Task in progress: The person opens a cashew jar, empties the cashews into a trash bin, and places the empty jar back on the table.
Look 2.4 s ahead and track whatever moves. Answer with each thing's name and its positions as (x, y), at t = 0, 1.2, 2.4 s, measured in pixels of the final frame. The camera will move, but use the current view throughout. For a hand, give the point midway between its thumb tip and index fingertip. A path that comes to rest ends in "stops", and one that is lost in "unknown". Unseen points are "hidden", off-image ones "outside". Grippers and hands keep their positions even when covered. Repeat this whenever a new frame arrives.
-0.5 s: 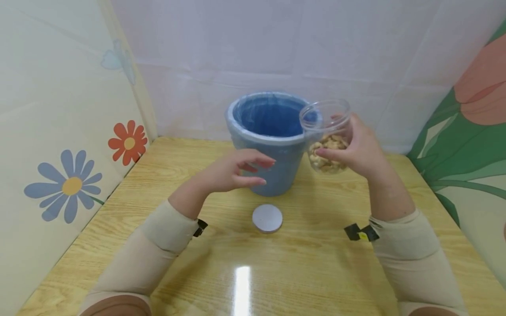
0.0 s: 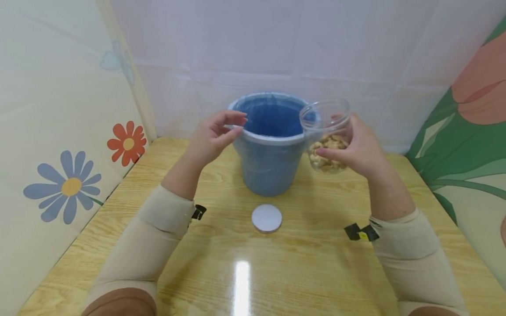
clear plastic cashew jar: (327, 137) (328, 137) (337, 130)
left hand: (235, 124) (223, 108) (226, 111)
right hand: (314, 133) (315, 134) (323, 127)

